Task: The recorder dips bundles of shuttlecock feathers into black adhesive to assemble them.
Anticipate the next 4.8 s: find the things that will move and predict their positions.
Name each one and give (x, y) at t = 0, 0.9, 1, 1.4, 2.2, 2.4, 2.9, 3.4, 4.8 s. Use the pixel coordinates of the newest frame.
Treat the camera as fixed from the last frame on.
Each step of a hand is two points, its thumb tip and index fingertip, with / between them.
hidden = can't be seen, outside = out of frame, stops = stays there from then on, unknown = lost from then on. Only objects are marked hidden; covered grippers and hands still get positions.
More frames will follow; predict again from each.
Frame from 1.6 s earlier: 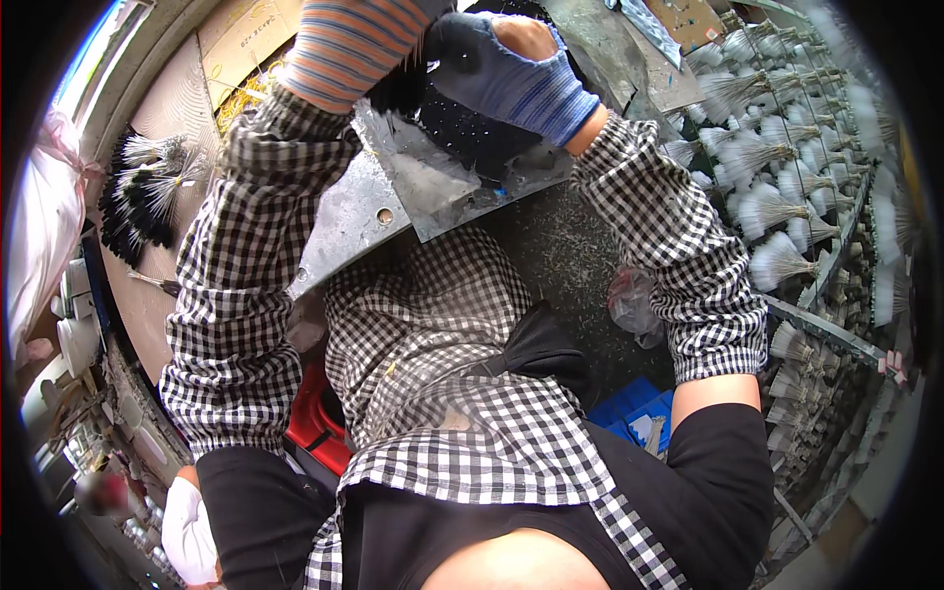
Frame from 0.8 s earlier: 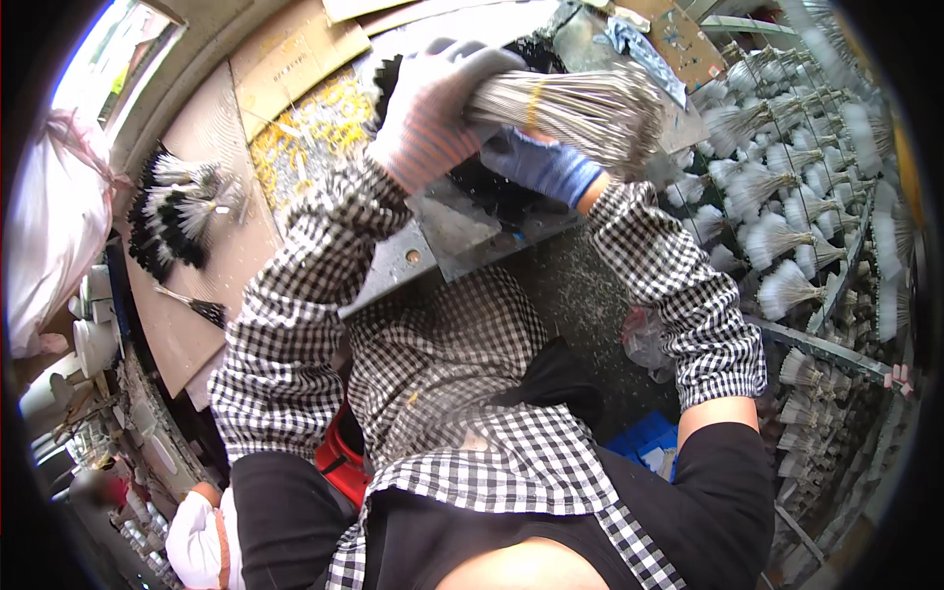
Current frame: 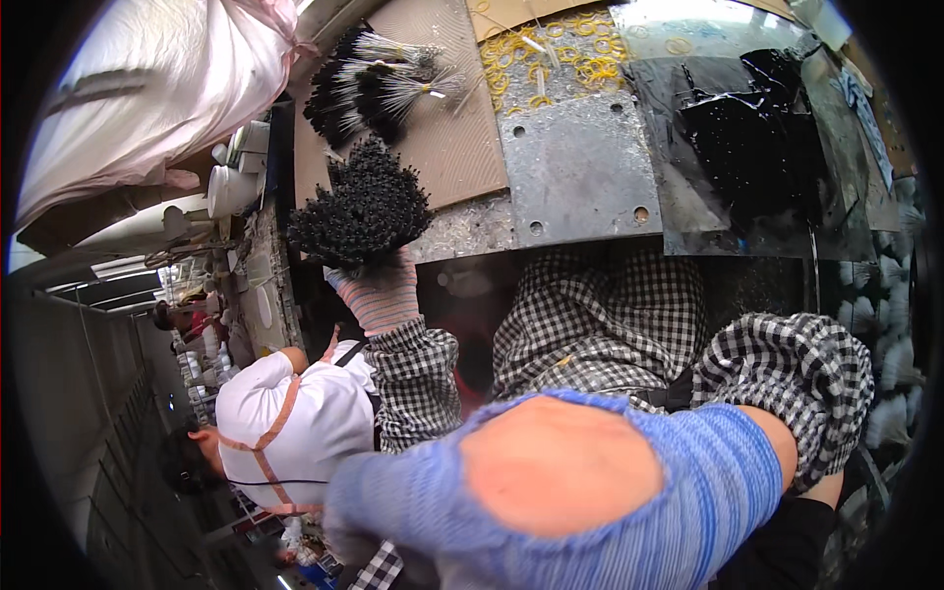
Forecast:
large bundle of black-bristled wire brushes: (358, 221) (354, 253) (356, 249) (381, 256) (426, 196) (433, 180) (433, 143) (498, 59) (762, 118)
left hand: (324, 250)/(339, 216) (322, 275)/(334, 244) (322, 275)/(334, 244) (334, 273)/(347, 240) (462, 217)/(406, 139) (471, 212)/(412, 121) (471, 168)/(434, 94) (538, 86)/(530, 40) (755, 115)/(778, 95)
right hand: (455, 564)/(391, 514) (531, 355)/(525, 343) (532, 353)/(526, 341) (531, 314)/(527, 302) (529, 245)/(517, 223) (545, 234)/(528, 224) (555, 228)/(564, 204) (617, 167)/(606, 134) (813, 265)/(822, 229)

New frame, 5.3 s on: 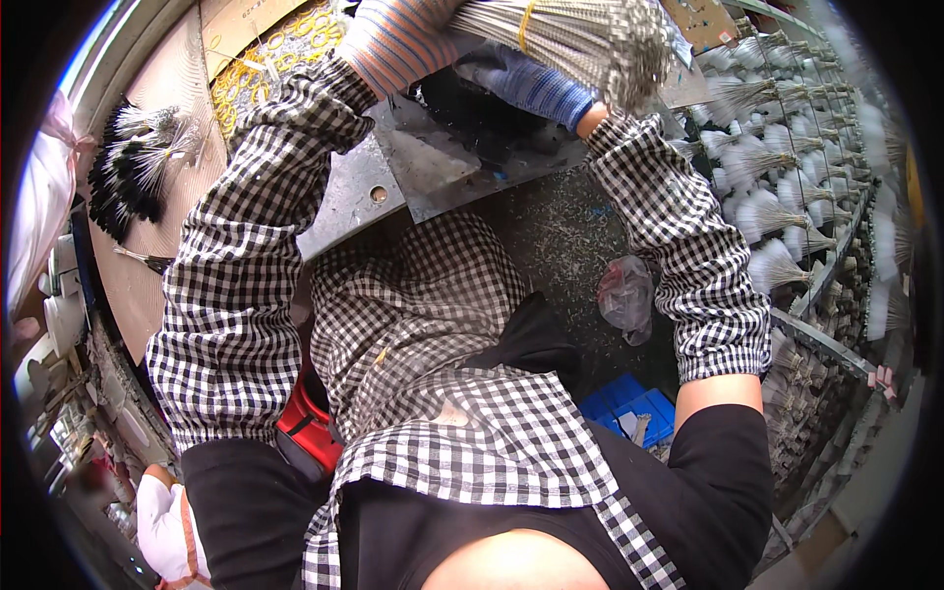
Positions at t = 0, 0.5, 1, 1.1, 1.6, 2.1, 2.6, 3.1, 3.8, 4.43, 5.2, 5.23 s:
large bundle of black-bristled wire brushes: (501, 21) (637, 21) (515, 54) (519, 52) (212, 80) (156, 322) (164, 335) (149, 326) (126, 311) (88, 83) outside outside
left hand: (500, 32)/outside outside (496, 39)/(526, 13) (493, 43)/(521, 14) (274, 54)/(266, 36) (137, 362)/(139, 311) (149, 380)/(146, 335) unknown
right hand: (462, 71)/(464, 41) (463, 53)/(457, 41) (484, 73)/(471, 42) (469, 78)/(459, 48) (447, 78)/(453, 32) (384, 294)/(376, 281) (362, 327)/(355, 312) (362, 336)/(354, 324) (245, 248)/(234, 234) (168, 110)/(157, 57) (354, 91)/(374, 38) (362, 90)/(379, 37)

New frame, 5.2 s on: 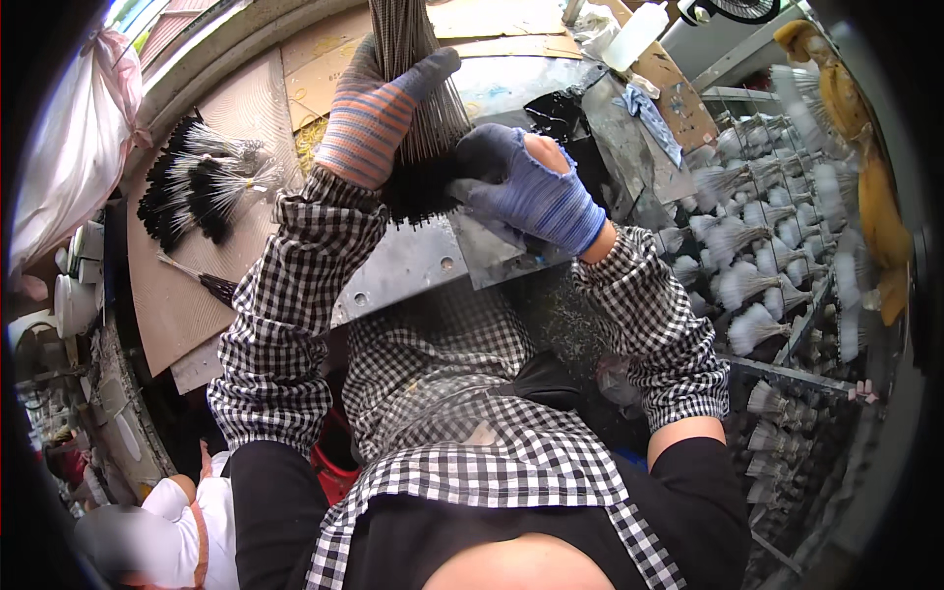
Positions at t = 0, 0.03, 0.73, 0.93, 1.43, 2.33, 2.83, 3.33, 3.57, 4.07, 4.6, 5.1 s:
large bundle of black-bristled wire brushes: (417, 96) (420, 98) (453, 90) (465, 88) (566, 114) (537, 120) (551, 133) (549, 160) (553, 155) (475, 199) (189, 144) (157, 144)
left hand: (447, 63)/(433, 42) (456, 64)/(445, 44) (496, 31)/(478, 23) (492, 19)/(483, 15) (587, 142)/(594, 101) (558, 143)/(564, 109) (564, 144)/(578, 121) (546, 160)/(570, 138) (545, 155)/(572, 124) (405, 164)/(448, 162) (176, 119)/(168, 116) (153, 115)/(141, 109)
right hand: (459, 184)/(470, 153) (464, 185)/(474, 153) (479, 179)/(496, 145) (483, 167)/(503, 135) (523, 172)/(530, 147) (512, 177)/(514, 160) (510, 172)/(517, 158) (507, 181)/(512, 164) (511, 179)/(514, 162) (675, 117)/(682, 108) outside (180, 44)/(180, 42)

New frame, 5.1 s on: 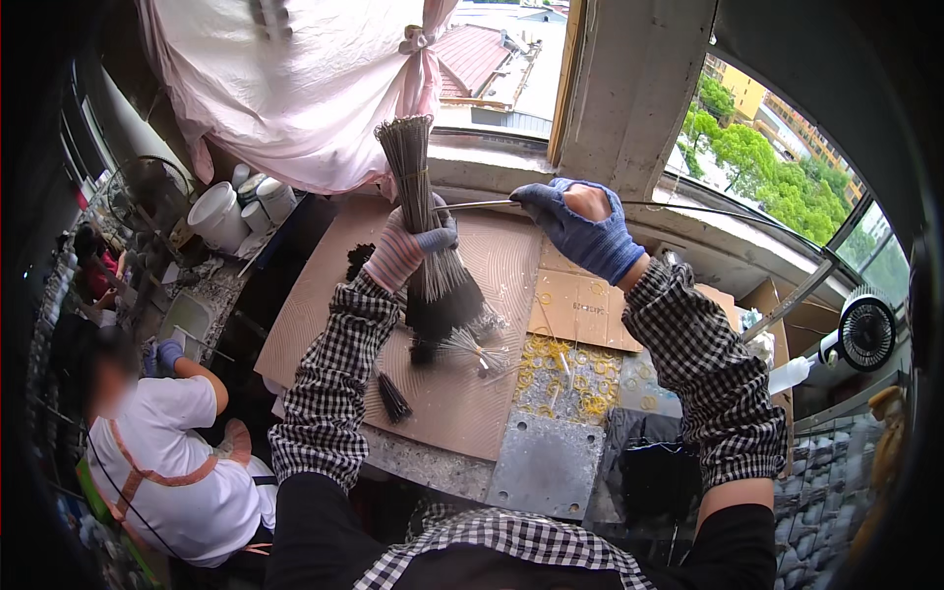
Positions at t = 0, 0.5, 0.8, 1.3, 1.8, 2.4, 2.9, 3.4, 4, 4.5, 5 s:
large bundle of black-bristled wire brushes: (428, 236) (567, 224) (724, 244) (788, 272) (767, 284) stops
thin bundle of black-bristled wire brushes: (386, 386) (386, 386) (386, 386) (386, 386) (361, 376) (455, 334) hidden hidden (621, 476) (657, 516) (711, 506)
long thin metal rod: (642, 205) (683, 185) stops
left hand: (459, 230)/(447, 205) (579, 202)/(589, 190) (654, 305)/(656, 253) (500, 433)/(504, 414) (360, 364)/(350, 355) (468, 323)/(470, 328) (614, 404)/(641, 398) (654, 471)/(673, 462) (690, 379)/(689, 361) (589, 516)/(584, 510) (558, 548)/(553, 546)
right hand: (529, 203)/(526, 196) (557, 185)/(590, 152) (730, 197)/(753, 197) (820, 247)/(819, 229) (694, 323)/(707, 295) (509, 399)/(519, 349) (553, 458)/(557, 436) (559, 464)/(567, 456) (599, 456)/(595, 453) (639, 488)/(621, 491) (683, 487)/(676, 489)

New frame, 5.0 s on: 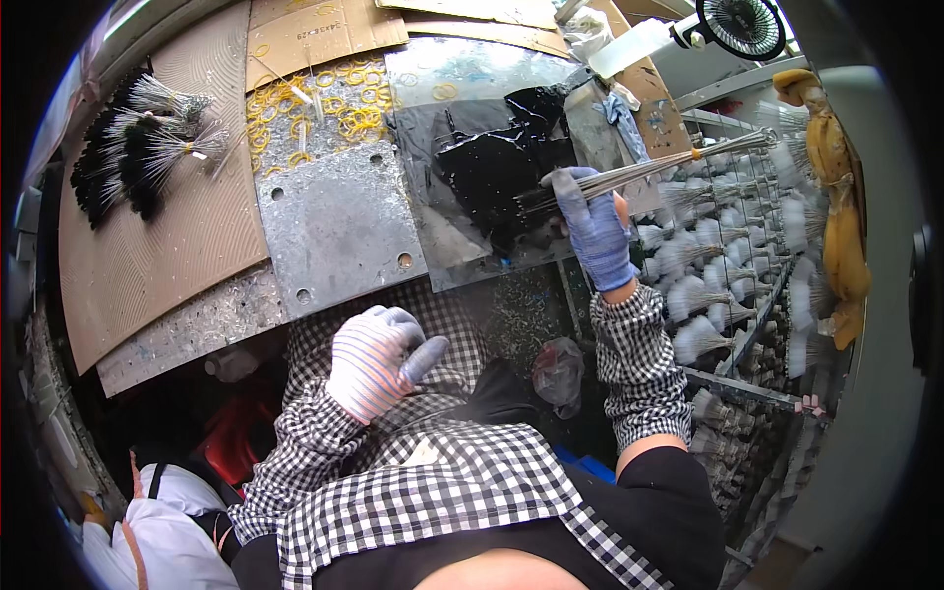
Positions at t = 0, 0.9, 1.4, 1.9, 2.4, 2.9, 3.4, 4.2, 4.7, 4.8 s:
thin bundle of black-bristled wire brushes: (627, 174) (575, 137) (580, 138) (548, 178) (278, 195) (254, 209) (243, 205) (221, 215) (92, 87) hidden
left hand: (428, 342)/(421, 341) (347, 261)/(333, 268) (351, 263)/(335, 268) (383, 253)/(407, 269) (318, 240)/(321, 210) (299, 241)/(298, 213) (293, 236)/(292, 209) (306, 248)/(305, 213) (118, 69)/(122, 29) unknown
right hand: (559, 176)/(551, 185) (508, 163)/(514, 163) (509, 165)/(515, 166) (481, 161)/(484, 149) (365, 236)/(312, 229) (363, 260)/(333, 246) (356, 254)/(339, 236) (340, 281)/(337, 264) (155, 12)/(181, 14) unknown

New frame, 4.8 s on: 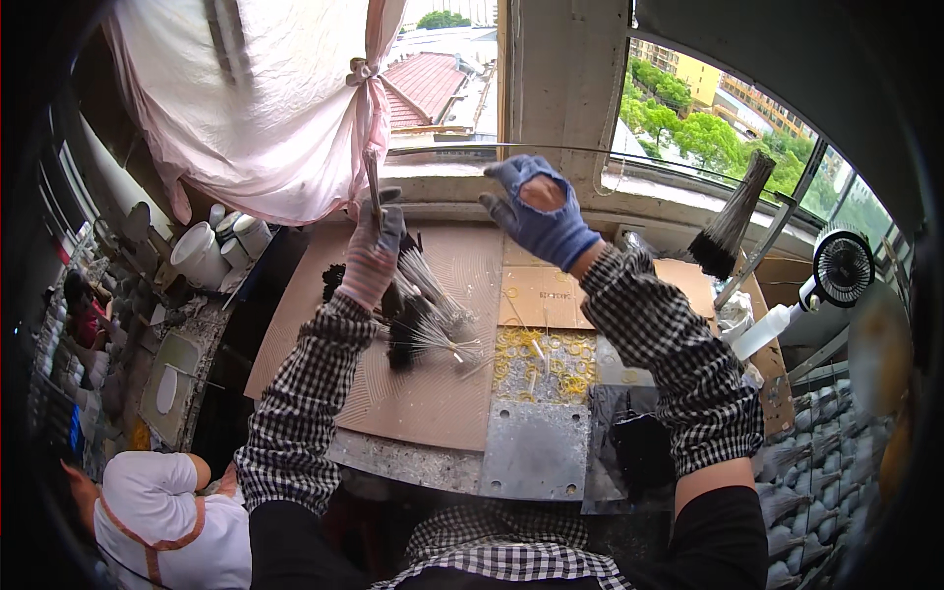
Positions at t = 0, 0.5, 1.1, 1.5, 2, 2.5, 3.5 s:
thin bundle of black-bristled wire brushes: (379, 229) (395, 202) (373, 200) (399, 200) (617, 183) (725, 211) (711, 208)
short fanned bundle of black-bristled brushes: (420, 336) (420, 336) (420, 336) (420, 336) (420, 336) (417, 348) (411, 369)
long thin metal rod: (597, 149) (602, 177) (586, 177) (592, 181) (597, 164) stops
left hand: (401, 208)/(408, 192) (377, 160)/(394, 161) (366, 167)/(374, 172) (401, 174)/(393, 152) (623, 172)/(625, 152) (729, 173)/(732, 188) (415, 365)/(425, 357)
right hand: (498, 199)/(504, 178) (478, 177)/(468, 172) (470, 186)/(465, 182) (474, 194)/(472, 187) (632, 289)/(636, 270) (692, 373)/(695, 362) (521, 339)/(518, 330)

